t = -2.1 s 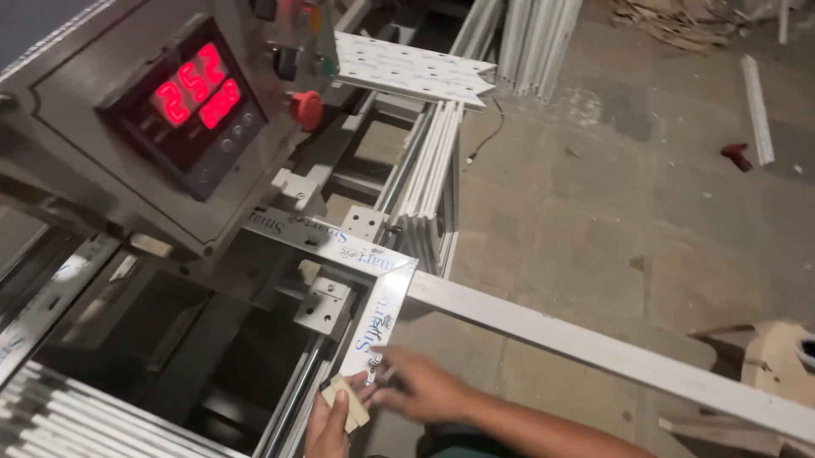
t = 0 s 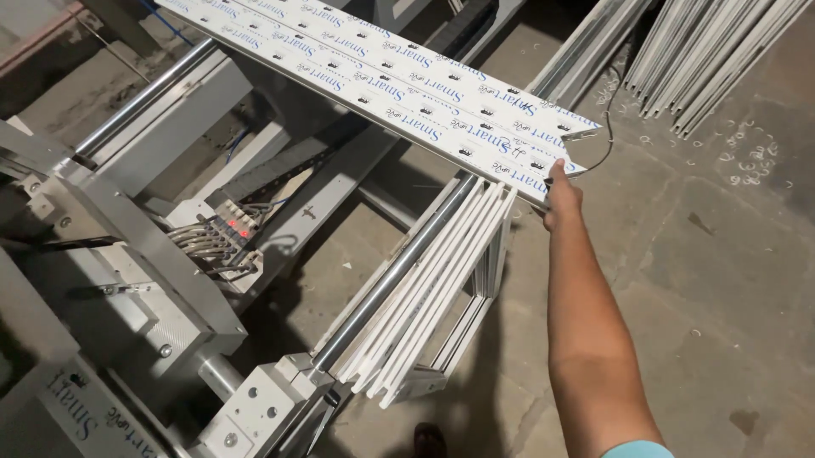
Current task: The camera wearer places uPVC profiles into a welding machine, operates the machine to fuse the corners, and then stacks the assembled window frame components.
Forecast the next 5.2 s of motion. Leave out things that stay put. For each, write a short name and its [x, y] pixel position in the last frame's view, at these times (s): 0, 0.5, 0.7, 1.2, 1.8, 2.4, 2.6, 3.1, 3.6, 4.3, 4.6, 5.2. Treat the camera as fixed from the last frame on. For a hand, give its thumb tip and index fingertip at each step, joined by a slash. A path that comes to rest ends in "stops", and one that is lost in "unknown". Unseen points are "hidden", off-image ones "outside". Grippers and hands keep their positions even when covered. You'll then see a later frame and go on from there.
small white uPVC window frame: [439, 293] [439, 293] [439, 293] [472, 304] outside outside outside outside outside outside outside outside
long mitred white uPVC profile: [350, 95] [360, 108] outside stops
small beige and black insert block: hidden hidden hidden outside [367, 450] outside outside hidden hidden outside hidden hidden
right hand: [559, 157]/[547, 174] [546, 177]/[546, 191] [481, 221]/[524, 248] [487, 286]/[466, 282] outside/[746, 383] outside outside outside outside outside outside outside

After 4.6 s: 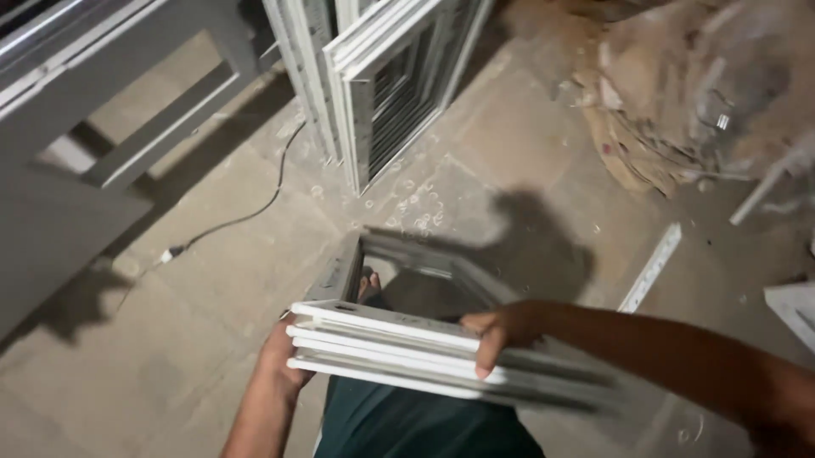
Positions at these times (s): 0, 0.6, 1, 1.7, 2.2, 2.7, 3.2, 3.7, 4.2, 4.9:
small white uPVC window frame: [427, 324] [431, 192] [435, 153] [443, 74] [411, 32] [411, 32] [411, 32] [411, 32] [411, 32] hidden
small beige and black insert block: hidden hidden hidden [398, 207] [362, 196] [278, 322] outside outside outside outside
small beige and black insert block: hidden hidden hidden [400, 202] [366, 187] [275, 316] outside outside outside outside
left hand: [305, 312]/[326, 306] [362, 282]/[376, 270] [377, 235]/[387, 223] [366, 198]/[377, 189] [328, 197]/[354, 173] [253, 322]/[258, 301] outside outside outside outside
right hand: [484, 371]/[463, 363] [483, 184]/[467, 206] [483, 131]/[469, 154] [466, 116]/[450, 70] [413, 144]/[393, 115] [305, 320]/[223, 325] outside outside outside outside

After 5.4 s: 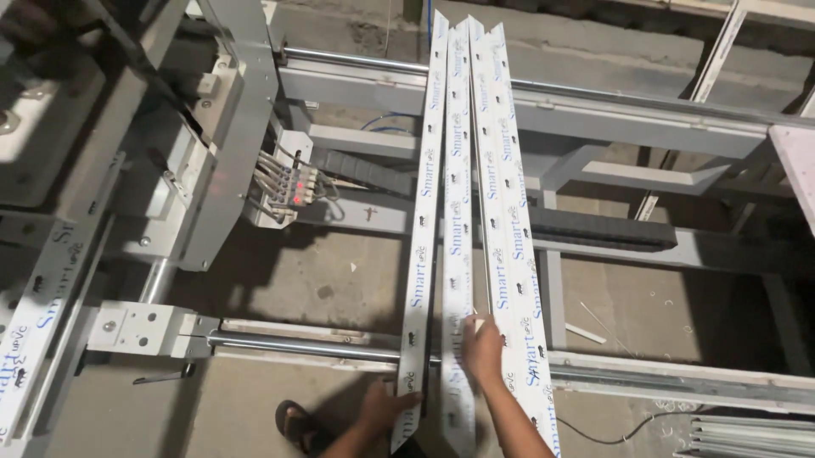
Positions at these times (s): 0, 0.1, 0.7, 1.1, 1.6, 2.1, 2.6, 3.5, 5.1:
long mitred white uPVC profile: [425, 216] [411, 208] [368, 176] [326, 170] [317, 187] [310, 178] [308, 163] [286, 176] [305, 219]
long mitred white uPVC profile: [457, 216] [436, 209] [392, 180] [359, 175] [347, 189] [338, 181] [340, 165] [336, 176] hidden
small beige and black insert block: [479, 324] [448, 318] [388, 271] [366, 267] [370, 273] [350, 281] [370, 320] hidden hidden
left hand: [420, 397]/[412, 393] [404, 391]/[399, 387] [343, 379]/[315, 360] [322, 366]/[299, 361] [326, 355]/[303, 346] [308, 352]/[285, 349] [324, 335]/[291, 330] [323, 332]/[307, 316] [345, 312]/[333, 311]
right hand: [469, 320]/[473, 320] [446, 319]/[448, 312] [377, 274]/[383, 249] [353, 266]/[362, 252] [347, 276]/[352, 277] [333, 283]/[332, 293] [353, 323]/[356, 319] [332, 333]/[357, 331] unknown

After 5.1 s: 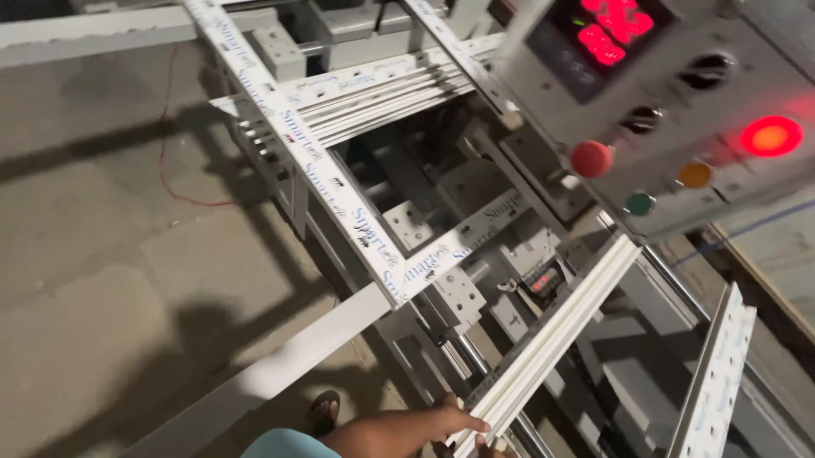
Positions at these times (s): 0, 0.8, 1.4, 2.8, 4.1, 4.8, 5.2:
long mitred white uPVC profile: [541, 341] [549, 334] [557, 322] [532, 349] [520, 359] [511, 367] [510, 370]
long mitred white uPVC profile: hidden hidden [603, 329] [601, 372] stops
small beige and black insert block: hidden hidden [453, 395] [448, 398] [439, 401] [434, 408] [436, 411]
small beige and black insert block: hidden hidden [491, 443] [498, 436] [467, 416] stops
left hand: [485, 427]/[458, 406] [490, 419]/[471, 398] [479, 425]/[469, 421] [464, 409]/[457, 420] [455, 411]/[453, 420] [446, 417]/[443, 423] [447, 435]/[448, 424]

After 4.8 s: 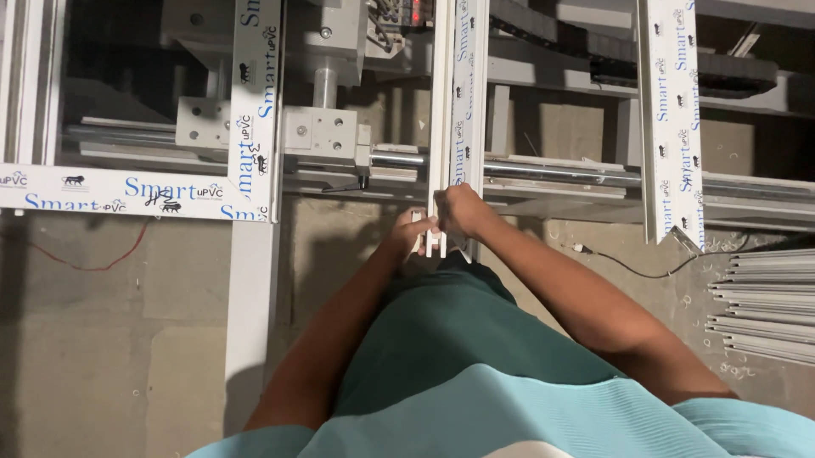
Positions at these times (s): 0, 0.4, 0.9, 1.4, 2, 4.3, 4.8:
long mitred white uPVC profile: [441, 121] [442, 125] [443, 124] [444, 120] [444, 123] [546, 175] outside
left hand: [430, 215]/[433, 218] [440, 228]/[437, 215] stops
right hand: [437, 228]/[440, 211] [439, 215]/[446, 199] [438, 219]/[443, 203] [437, 213]/[447, 181] [439, 203]/[433, 202] [555, 190]/[502, 161] outside

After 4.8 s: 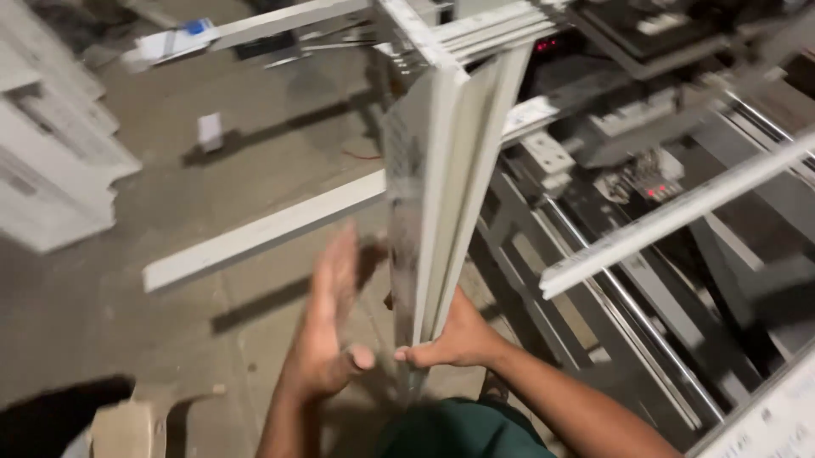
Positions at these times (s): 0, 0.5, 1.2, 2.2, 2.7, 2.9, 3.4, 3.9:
long mitred white uPVC profile: [439, 216] [374, 317] [395, 331] [403, 338] [414, 346] [415, 323] [401, 319] [397, 320]
small beige and black insert block: hidden [497, 309] [418, 347] [415, 351] [415, 366] [416, 320] [408, 307] [400, 305]
left hand: [385, 359]/[359, 248] [421, 333]/[366, 269] [413, 381]/[382, 296] [404, 366]/[381, 291] [411, 384]/[396, 289] [409, 360]/[384, 274] [402, 345]/[379, 269] [392, 336]/[382, 274]
right hand: [406, 353]/[406, 279] [475, 337]/[468, 263] [425, 383]/[426, 353] [407, 389]/[422, 378] [391, 421]/[450, 318] [401, 378]/[427, 286] [403, 365]/[419, 290] [406, 350]/[414, 294]

